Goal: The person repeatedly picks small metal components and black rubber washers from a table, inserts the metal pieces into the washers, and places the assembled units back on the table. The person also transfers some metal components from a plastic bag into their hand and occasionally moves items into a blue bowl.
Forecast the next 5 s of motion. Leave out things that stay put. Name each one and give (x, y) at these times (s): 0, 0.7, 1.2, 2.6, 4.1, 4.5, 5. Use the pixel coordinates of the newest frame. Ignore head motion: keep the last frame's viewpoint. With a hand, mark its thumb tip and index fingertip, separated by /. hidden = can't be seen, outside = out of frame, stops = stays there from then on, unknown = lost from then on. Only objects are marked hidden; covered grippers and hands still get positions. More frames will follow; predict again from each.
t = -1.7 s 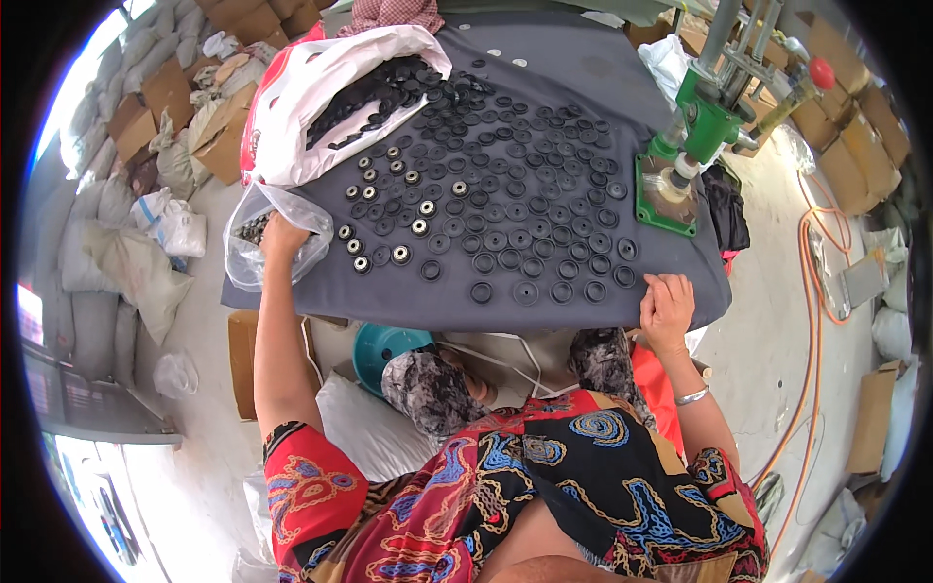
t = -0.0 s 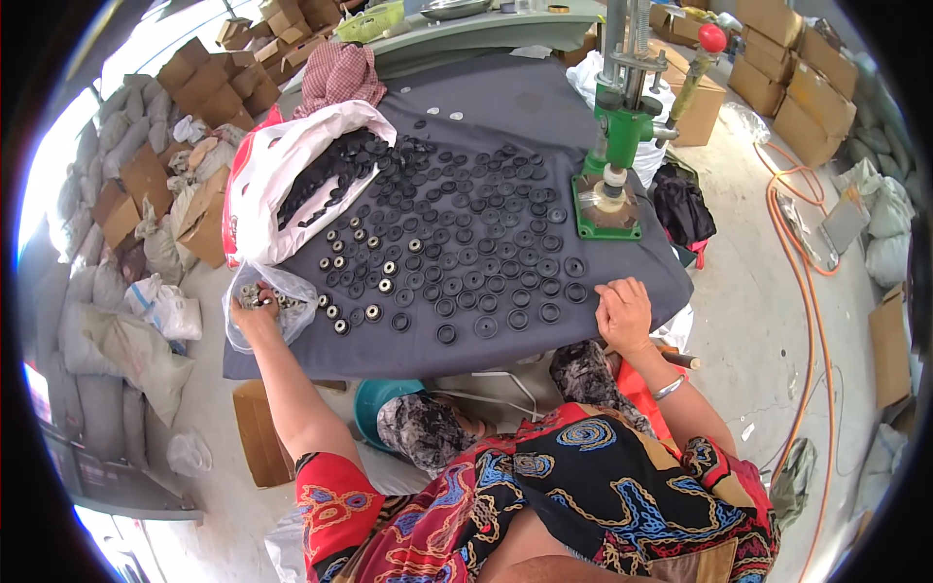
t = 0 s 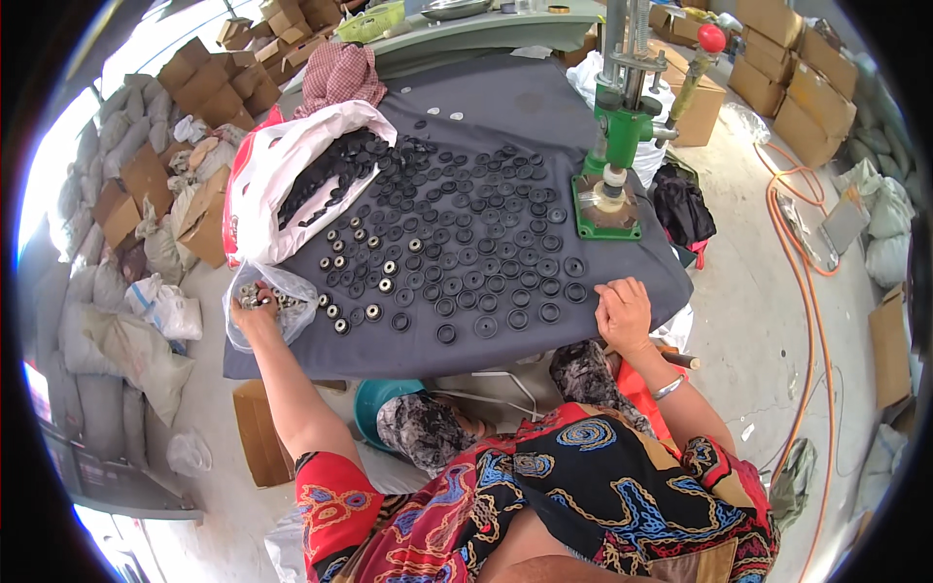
handful of metal bearings: (257, 297) (303, 320) (385, 324) (385, 333) (360, 342) (369, 338) (387, 331)
metal bearing: hidden hidden hidden hidden (435, 325) (435, 320) (449, 266)
left hand: (236, 292)/(244, 283) (283, 320)/(288, 304) (359, 315)/(369, 303) (359, 321)/(369, 312) (331, 334)/(341, 325) (340, 328)/(353, 319) (359, 317)/(374, 310)
right hand: (605, 301)/(602, 289) (597, 296)/(593, 287) (406, 341)/(406, 328) (425, 262)/(419, 253) (432, 325)/(431, 319) (438, 319)/(437, 310) (446, 273)/(442, 264)

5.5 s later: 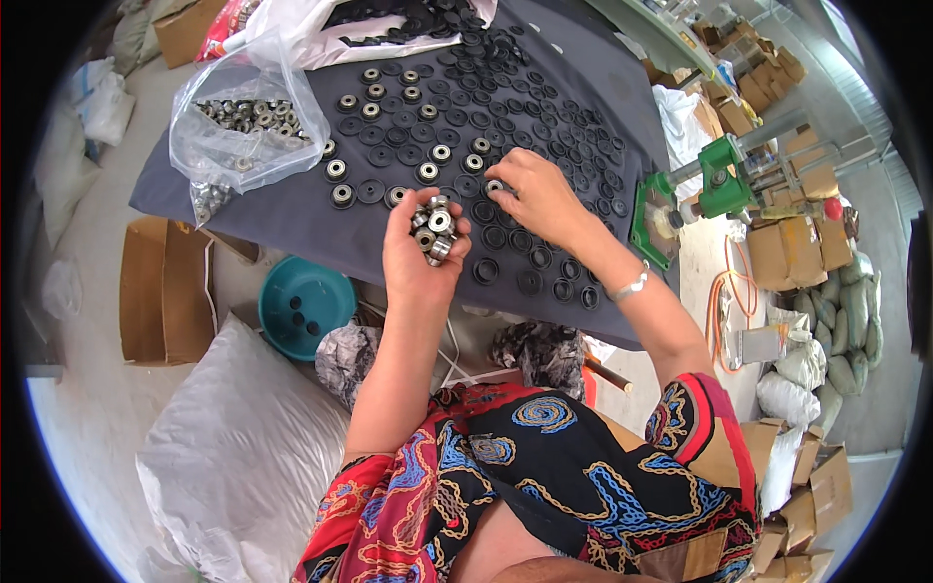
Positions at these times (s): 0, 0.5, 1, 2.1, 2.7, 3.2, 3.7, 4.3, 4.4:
handful of metal bearings: (433, 229) (454, 236) (428, 228) (437, 228) (443, 229) (428, 228) stops
metal bearing: hidden hidden (560, 226) (520, 238) stops
left hand: (405, 192)/(430, 193) (432, 189)/(455, 196) (401, 189)/(427, 190) (407, 190)/(434, 192) (418, 195)/(444, 195) (403, 195)/(430, 195) stops
right hand: (494, 195)/(489, 177) (476, 235)/(468, 218) (562, 239)/(560, 223) (523, 247)/(523, 232) (465, 268)/(459, 236) (447, 264)/(441, 237) (449, 265)/(447, 246) (447, 269)/(442, 247) (446, 265)/(436, 247)

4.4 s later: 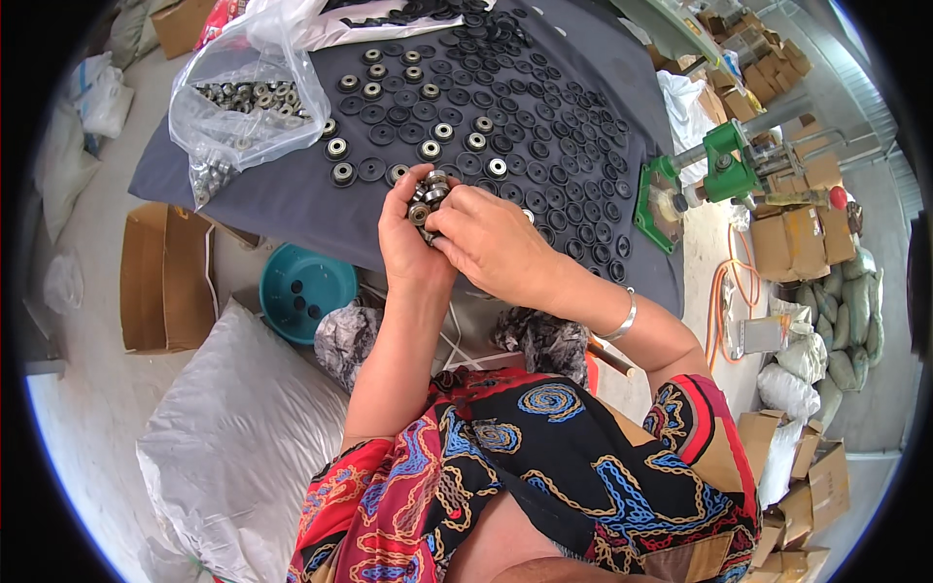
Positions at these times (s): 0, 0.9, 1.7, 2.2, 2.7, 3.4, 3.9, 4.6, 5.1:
handful of metal bearings: (429, 204) (322, 210) (392, 201) (410, 204) (437, 208) (410, 205) (409, 205) (458, 221) (482, 225)
metal bearing: hidden hidden (514, 205) (495, 216) stops
metal bearing: hidden hidden hidden hidden hidden (508, 186) (485, 189) hidden hidden
left hand: (405, 177)/(428, 172) (284, 195)/(299, 179) (359, 170)/(382, 161) (379, 171)/(403, 165) (410, 170)/(435, 168) (381, 171)/(403, 168) (381, 171)/(401, 168) (442, 183)/(465, 180) (470, 177)/(492, 188)
right hand: (448, 244)/(438, 225) (394, 212)/(398, 205) (520, 215)/(515, 200) (502, 223)/(502, 210) (500, 211)/(499, 193) (512, 196)/(509, 179) (492, 195)/(489, 182) (478, 202)/(469, 180) (498, 188)/(494, 179)

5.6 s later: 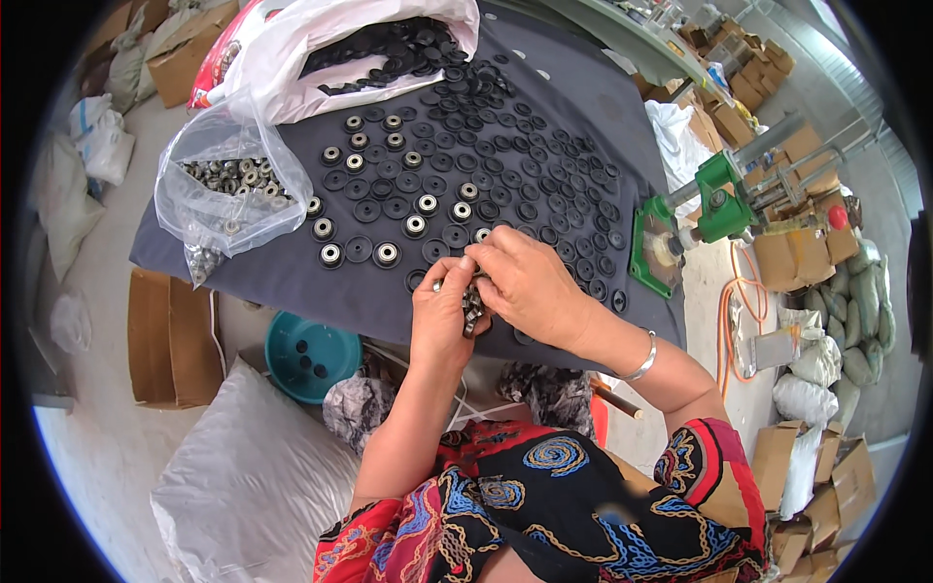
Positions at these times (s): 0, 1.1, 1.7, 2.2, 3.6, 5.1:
handful of metal bearings: (471, 305) (442, 294) (444, 294) (446, 294) (440, 291) (444, 298)
left hand: (460, 255)/(469, 268) (408, 256)/(441, 253) (406, 246)/(445, 253) (411, 248)/(447, 254) (410, 250)/(444, 251) (411, 246)/(453, 255)
right hand: (483, 279)/(473, 254) (472, 164)/(471, 155) (433, 260)/(423, 252) (438, 252)/(431, 244) (478, 140)/(473, 124) (442, 273)/(438, 266)

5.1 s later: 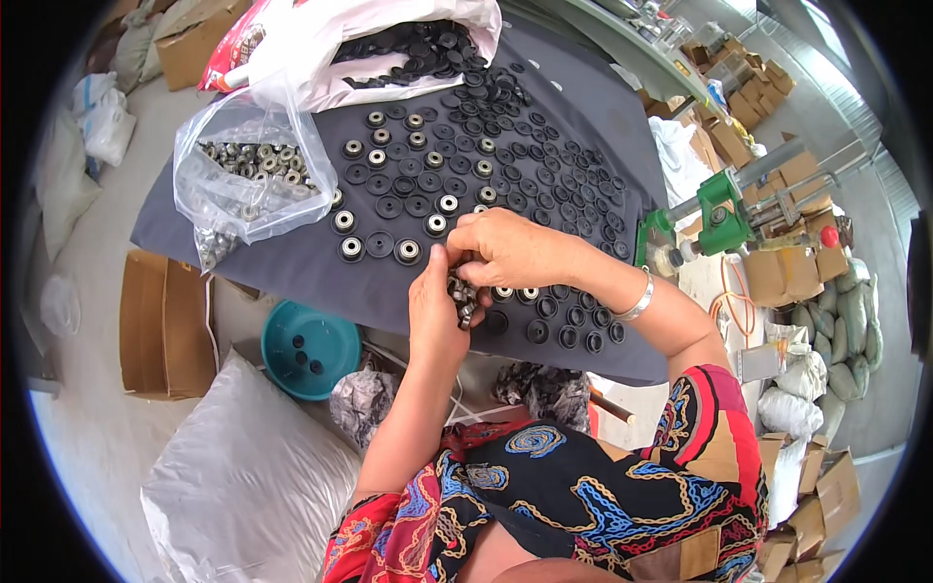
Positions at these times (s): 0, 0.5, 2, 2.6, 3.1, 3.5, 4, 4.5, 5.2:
handful of metal bearings: (462, 297) (460, 290) (456, 294) (456, 293) (457, 293) (442, 291) (455, 306) (463, 293) (457, 295)
right hand: (463, 273)/(457, 266) (467, 256)/(452, 245) (482, 114)/(473, 111) (454, 119)/(440, 117) (485, 121)/(468, 109) (443, 152)/(434, 149) (442, 288)/(442, 273) (473, 123)/(469, 112) (463, 125)/(461, 115)

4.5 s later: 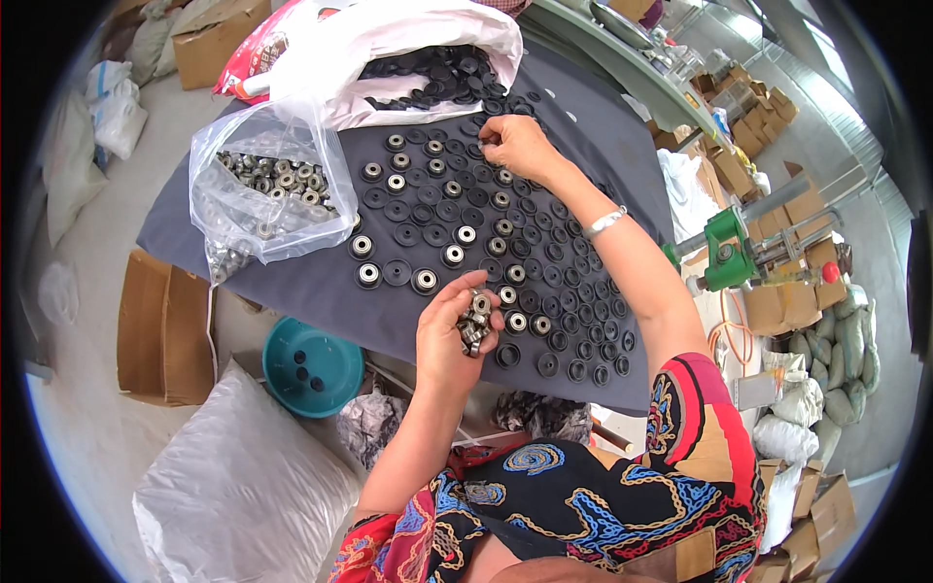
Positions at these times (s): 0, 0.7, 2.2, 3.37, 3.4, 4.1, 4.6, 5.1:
metal bearing: hidden hidden (496, 300) (494, 296) (493, 296) (517, 155) stops
left hand: (461, 289)/(481, 276) (456, 291)/(476, 279) (481, 284)/(493, 283) (479, 285)/(476, 288) (479, 285)/(476, 289) (463, 283)/(468, 282) (461, 289)/(466, 288) (464, 291)/(468, 290)
right hand: (487, 152)/(483, 140) (475, 151)/(473, 141) (507, 308)/(500, 289) (496, 303)/(489, 285) (496, 304)/(489, 286) (519, 162)/(515, 150) (508, 160)/(503, 150) (509, 161)/(507, 153)

